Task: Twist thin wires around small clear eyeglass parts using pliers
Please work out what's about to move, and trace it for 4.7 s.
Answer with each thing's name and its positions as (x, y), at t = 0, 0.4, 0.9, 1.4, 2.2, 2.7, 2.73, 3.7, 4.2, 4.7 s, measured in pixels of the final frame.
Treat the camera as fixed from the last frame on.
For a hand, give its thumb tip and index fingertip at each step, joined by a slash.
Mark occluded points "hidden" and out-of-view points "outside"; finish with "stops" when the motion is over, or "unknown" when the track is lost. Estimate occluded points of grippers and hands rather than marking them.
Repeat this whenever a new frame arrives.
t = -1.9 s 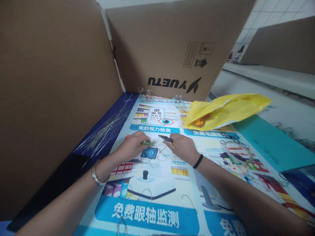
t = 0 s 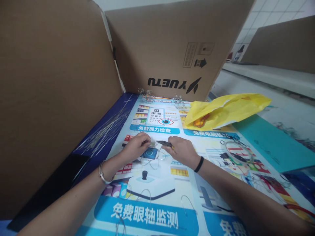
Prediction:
needle-nose pliers with yellow handles: (167, 144) (167, 145) (167, 145) (167, 143) (167, 144) (168, 145) (168, 145) (167, 150) (169, 150) (169, 151)
thin silver wire frame with loops: (157, 155) (156, 155) (156, 155) (156, 160) (157, 164) (158, 165) stops
left hand: (149, 143)/(151, 146) (147, 141)/(148, 140) (138, 146)/(139, 148) (143, 146)/(145, 149) (147, 148)/(147, 151) (149, 149)/(149, 151) (150, 149)/(149, 151) (151, 152)/(152, 155) (151, 152)/(152, 155) (154, 153)/(153, 155)
right hand: (162, 146)/(170, 145) (162, 147)/(170, 146) (163, 147)/(170, 146) (163, 146)/(171, 146) (163, 147)/(171, 146) (163, 147)/(172, 147) (163, 147)/(171, 147) (161, 151)/(168, 154) (163, 151)/(169, 156) (163, 152)/(168, 156)

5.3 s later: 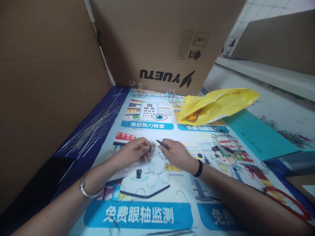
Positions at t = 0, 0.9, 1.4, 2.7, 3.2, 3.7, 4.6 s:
left hand: (150, 147)/(150, 150) (158, 159)/(155, 160) (158, 160)/(154, 162) (156, 160)/(155, 157) (157, 159)/(158, 161) (158, 160)/(159, 163) (156, 157)/(153, 158)
right hand: (159, 147)/(164, 151) (164, 148)/(168, 151) (164, 149)/(167, 152) (162, 150)/(164, 153) (160, 151)/(164, 155) (158, 151)/(164, 155) (169, 146)/(172, 146)

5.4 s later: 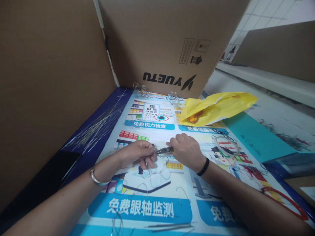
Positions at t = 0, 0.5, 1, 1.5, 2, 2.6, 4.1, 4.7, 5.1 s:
left hand: (159, 150)/(154, 155) (158, 148)/(155, 155) (159, 147)/(156, 156) (158, 148)/(157, 156) (156, 148)/(157, 155) (155, 149)/(157, 155) (158, 156)/(159, 159) stops

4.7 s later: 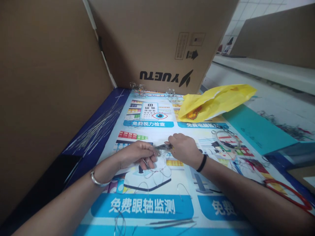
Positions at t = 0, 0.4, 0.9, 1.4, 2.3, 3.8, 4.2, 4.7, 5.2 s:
left hand: (157, 153)/(157, 159) (158, 155)/(156, 159) (158, 153)/(155, 158) (154, 147)/(153, 154) (153, 150)/(153, 154) stops

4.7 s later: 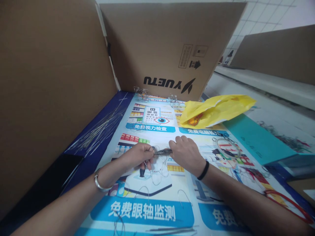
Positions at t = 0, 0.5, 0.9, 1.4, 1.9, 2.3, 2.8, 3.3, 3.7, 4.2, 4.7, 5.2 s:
needle-nose pliers with yellow handles: (167, 151) (167, 152) (167, 152) (168, 150) (168, 151) (168, 151) (168, 151) (171, 146) (169, 149) (169, 149) (169, 150) (172, 147)
thin silver wire frame with loops: (156, 166) (156, 166) (156, 166) (156, 165) (156, 165) (156, 165) (156, 165) (155, 158) (156, 160) (155, 161) (156, 162) (156, 164)
right hand: (172, 151)/(173, 148) (172, 153)/(173, 148) (171, 152)/(173, 148) (172, 152)/(174, 147) (172, 152)/(174, 148) (171, 153)/(174, 148) (172, 153)/(174, 148) (175, 147)/(176, 143) (173, 151)/(174, 145) (174, 150)/(174, 145) (174, 151)/(174, 147) (178, 147)/(179, 145)

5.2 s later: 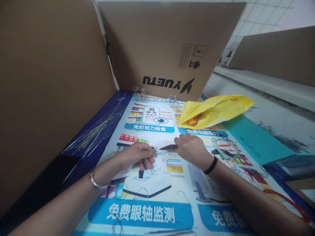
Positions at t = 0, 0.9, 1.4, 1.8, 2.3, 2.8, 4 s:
needle-nose pliers with yellow handles: (172, 147) (170, 153) (170, 150) (170, 151) (170, 152) stops
thin silver wire frame with loops: (155, 165) (154, 167) (155, 169) (153, 172) (153, 173) (154, 172) (154, 168)
left hand: (158, 153)/(154, 158) (154, 160)/(152, 163) (152, 158)/(153, 162) (159, 163)/(157, 156) (162, 166)/(156, 159) (159, 163)/(157, 161) (158, 158)/(156, 155)
right hand: (178, 147)/(178, 145) (168, 146)/(176, 145) (173, 147)/(178, 147) (175, 150)/(177, 148) stops

